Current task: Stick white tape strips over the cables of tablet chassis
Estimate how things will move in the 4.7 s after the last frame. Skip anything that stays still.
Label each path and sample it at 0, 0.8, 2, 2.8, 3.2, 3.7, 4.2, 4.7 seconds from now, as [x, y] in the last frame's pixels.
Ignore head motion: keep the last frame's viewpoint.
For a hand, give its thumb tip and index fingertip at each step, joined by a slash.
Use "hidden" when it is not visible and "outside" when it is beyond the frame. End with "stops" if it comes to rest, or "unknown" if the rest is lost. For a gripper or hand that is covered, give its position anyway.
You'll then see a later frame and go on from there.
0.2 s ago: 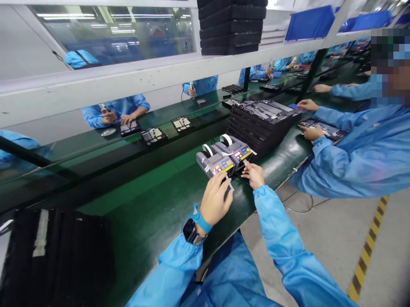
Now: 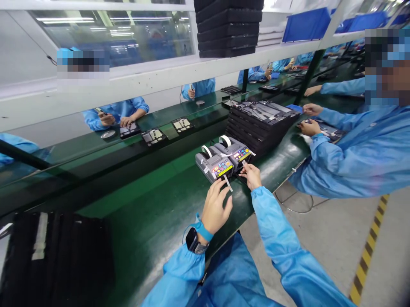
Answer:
tablet chassis with silver battery: [265, 111] [265, 111] [266, 111] [266, 110] [267, 112] [268, 112] [262, 108] [165, 227]
short white tape strip: [245, 164] [316, 186] [299, 110] [298, 105] [298, 113] [299, 113] [306, 110] [217, 221]
left hand: [229, 196]/[232, 187] [257, 151]/[259, 148] [262, 120]/[246, 123] [265, 118]/[248, 117] [265, 119]/[245, 126] [261, 121]/[245, 124] [261, 121]/[242, 122] [154, 275]/[144, 251]
right hand: [242, 159]/[244, 168] [307, 187]/[311, 189] [288, 112]/[292, 113] [290, 106]/[293, 111] [295, 111]/[294, 117] [288, 115]/[295, 117] [291, 115]/[301, 116] [202, 242]/[217, 223]

